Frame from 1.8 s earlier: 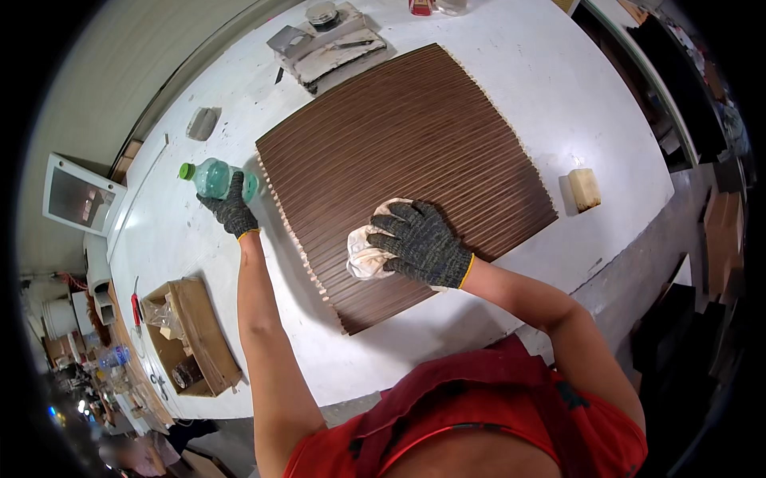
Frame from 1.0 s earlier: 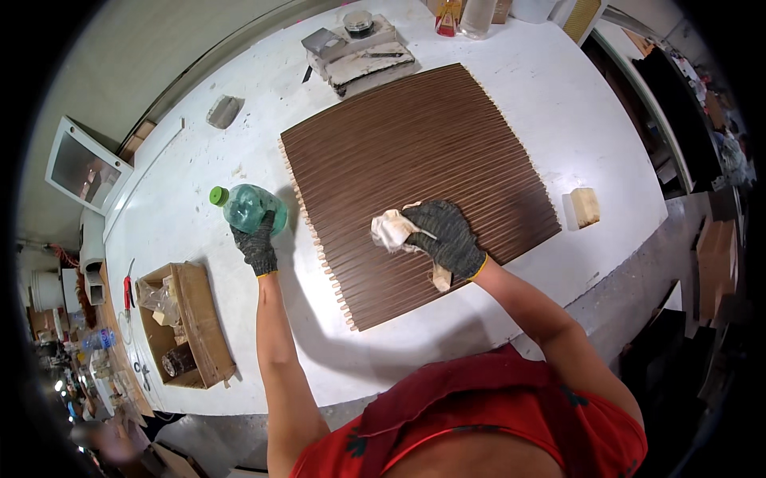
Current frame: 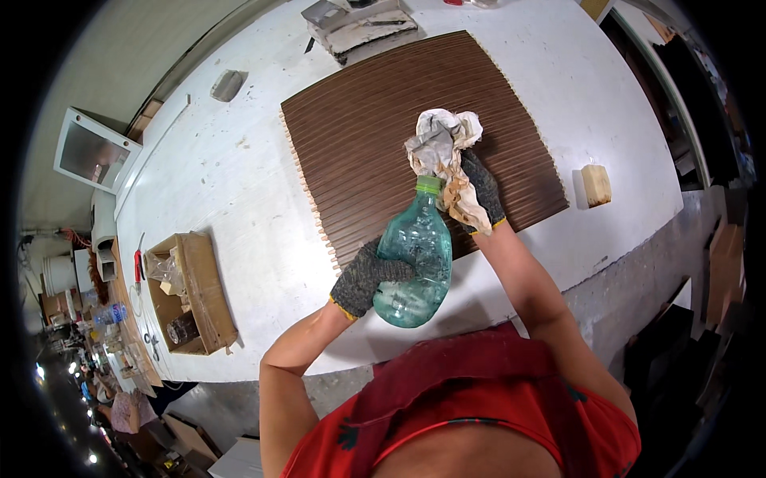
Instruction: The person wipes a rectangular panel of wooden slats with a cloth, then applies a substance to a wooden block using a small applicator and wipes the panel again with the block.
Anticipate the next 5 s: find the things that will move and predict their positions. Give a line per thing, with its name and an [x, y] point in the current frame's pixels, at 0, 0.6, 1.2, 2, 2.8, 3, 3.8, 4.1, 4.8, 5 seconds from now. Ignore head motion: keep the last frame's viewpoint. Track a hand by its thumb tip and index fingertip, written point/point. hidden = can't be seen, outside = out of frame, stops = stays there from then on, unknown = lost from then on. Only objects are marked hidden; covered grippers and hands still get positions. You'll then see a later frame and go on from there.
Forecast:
green plastic bottle: [415, 257] [394, 258] [239, 184] stops
stained white cloth: [445, 155] [450, 155] [395, 131] [354, 111] [438, 46] [419, 47] [360, 159] [475, 84] [335, 208] [413, 156]
left hand: [411, 271]/[418, 242] [392, 278]/[389, 246] [253, 185]/[227, 186] [290, 137]/[283, 117] [301, 107]/[305, 97] [300, 107]/[303, 96] [294, 110]/[298, 97] [299, 109]/[303, 94] [373, 299]/[314, 242] [388, 298]/[325, 252]
right hand: [457, 149]/[437, 133] [462, 148]/[439, 131] [408, 133]/[404, 117] [367, 119]/[371, 105] [439, 60]/[441, 46] [418, 51]/[426, 49] [383, 169]/[375, 151] [487, 98]/[485, 90] [356, 213]/[347, 200] [440, 180]/[430, 149]

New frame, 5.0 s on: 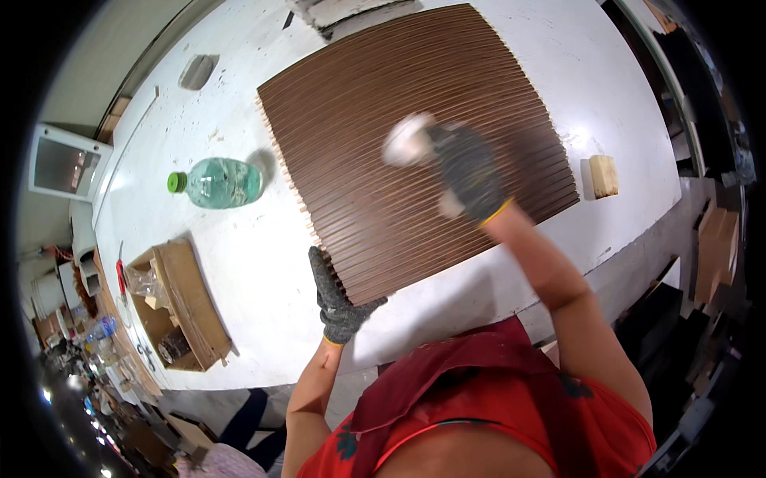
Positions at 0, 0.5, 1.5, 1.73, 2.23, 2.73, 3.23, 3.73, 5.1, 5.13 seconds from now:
stained white cloth: [413, 143] [311, 241] [283, 179] [289, 128] [446, 52] [514, 63] [414, 173] [353, 271] [578, 231] [582, 231]
left hand: [389, 299]/[318, 255] [387, 294]/[331, 256] stops
right hand: [443, 171]/[433, 136] [339, 233]/[322, 220] [311, 170]/[288, 165] [320, 140]/[303, 127] [450, 71]/[447, 64] [502, 90]/[511, 68] [439, 195]/[435, 171] [368, 273]/[365, 261] [584, 232]/[587, 218] [585, 234]/[589, 219]

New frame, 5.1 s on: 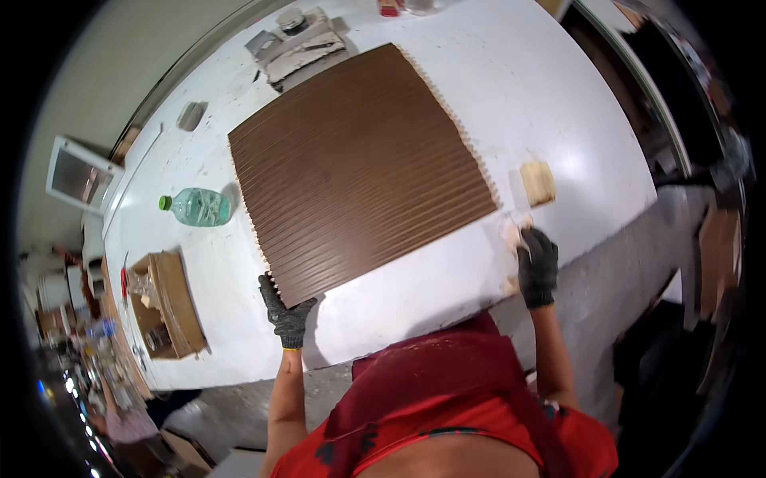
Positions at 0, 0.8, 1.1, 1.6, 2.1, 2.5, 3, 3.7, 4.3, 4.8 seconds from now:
stained white cloth: [515, 243] [528, 255] stops
panel of brown wooden slats: [357, 167] [357, 167] [343, 172] [349, 174] [356, 182] [367, 184] [351, 186] [352, 182] [354, 176] [359, 175]
left hand: [315, 295]/[266, 277] [386, 290]/[394, 278] [385, 277]/[397, 270] [379, 274]/[395, 270] [400, 277]/[412, 270] [371, 299]/[381, 290] [247, 257]/[258, 229] [244, 245]/[255, 221] [252, 231]/[261, 207] [239, 222]/[242, 201]
right hand: [521, 246]/[523, 229] [305, 94]/[307, 78] [300, 93]/[318, 87] [304, 93]/[320, 89] [325, 86]/[338, 84] [344, 98]/[336, 76] [521, 204]/[517, 177] [524, 201]/[519, 182] [513, 168]/[500, 158] [514, 172]/[510, 156]

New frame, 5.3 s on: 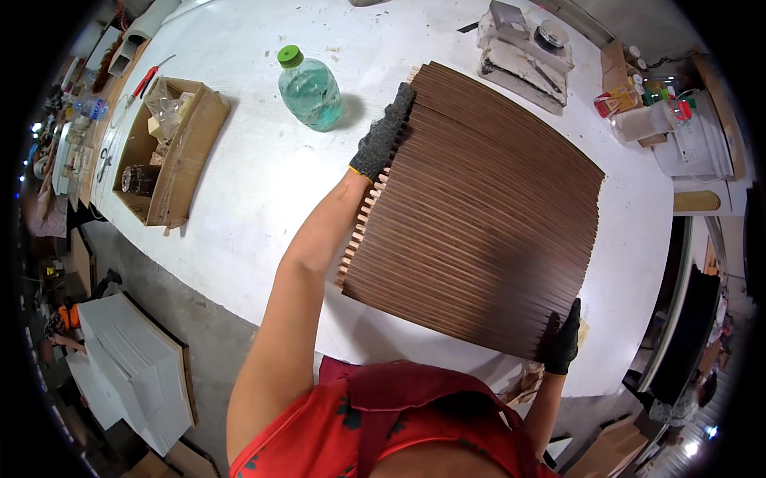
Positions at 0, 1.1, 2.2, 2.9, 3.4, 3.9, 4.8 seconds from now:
stained white cloth: [524, 384] [524, 384] [524, 384] [524, 384] [524, 384] [524, 384] [532, 370]
left hand: [395, 111]/[409, 91] [381, 63]/[406, 54] [388, 96]/[409, 90] [352, 162]/[373, 144] [342, 230]/[348, 199] [366, 292]/[383, 257] [375, 292]/[390, 254]
right hand: [555, 315]/[578, 299] [563, 314]/[571, 295] [591, 259]/[594, 241] [586, 285]/[587, 266] [548, 316]/[565, 298] [513, 349]/[533, 323] [520, 375]/[547, 363]

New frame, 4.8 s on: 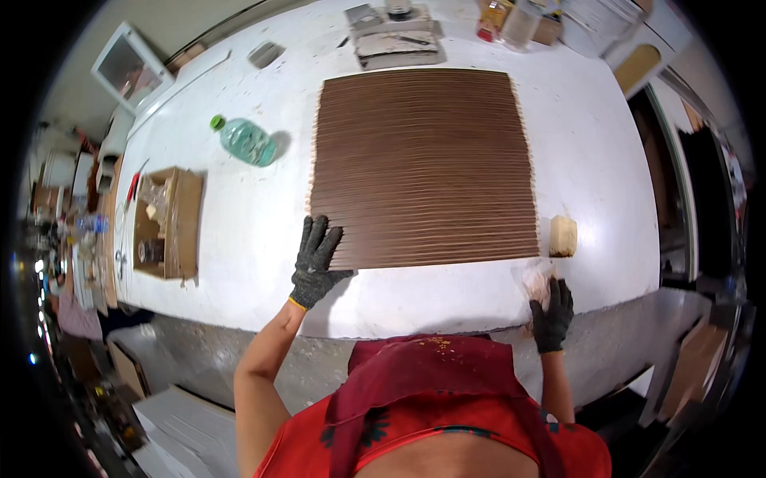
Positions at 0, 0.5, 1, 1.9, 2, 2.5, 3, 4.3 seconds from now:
stained white cloth: [537, 290] [521, 290] [515, 281] [489, 284] stops
left hand: [351, 270]/[339, 228] [350, 268]/[307, 218] [346, 280]/[310, 220] [304, 211]/[314, 188] unknown
right hand: [534, 304]/[554, 280] [523, 294]/[533, 275] [520, 271]/[528, 260] [493, 281]/[498, 264] [494, 280]/[497, 264] [492, 281]/[496, 264] [493, 282]/[497, 265] [486, 285]/[492, 269]

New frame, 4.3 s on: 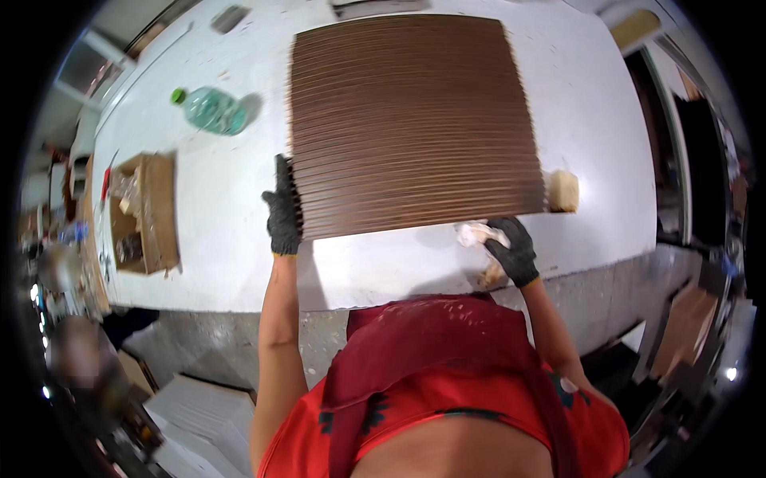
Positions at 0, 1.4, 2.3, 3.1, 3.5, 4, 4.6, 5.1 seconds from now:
stained white cloth: [483, 245] [430, 267] stops
panel of brown wooden slats: [410, 117] [411, 114] [415, 100] [410, 109] [411, 115] [414, 108] [412, 115] [410, 116]
left hand: [263, 195]/[284, 159] [388, 97]/[369, 64] [375, 76]/[354, 42] [392, 129]/[382, 103] [404, 145]/[387, 102] [366, 100]/[349, 79] [324, 215]/[310, 194] [325, 215]/[294, 192]
right hand: [486, 242]/[491, 226] [442, 86]/[449, 57] [445, 74]/[449, 46] [465, 114]/[472, 100] [471, 149]/[477, 108] [478, 128]/[487, 90] [497, 208]/[504, 171] [498, 204]/[507, 168]

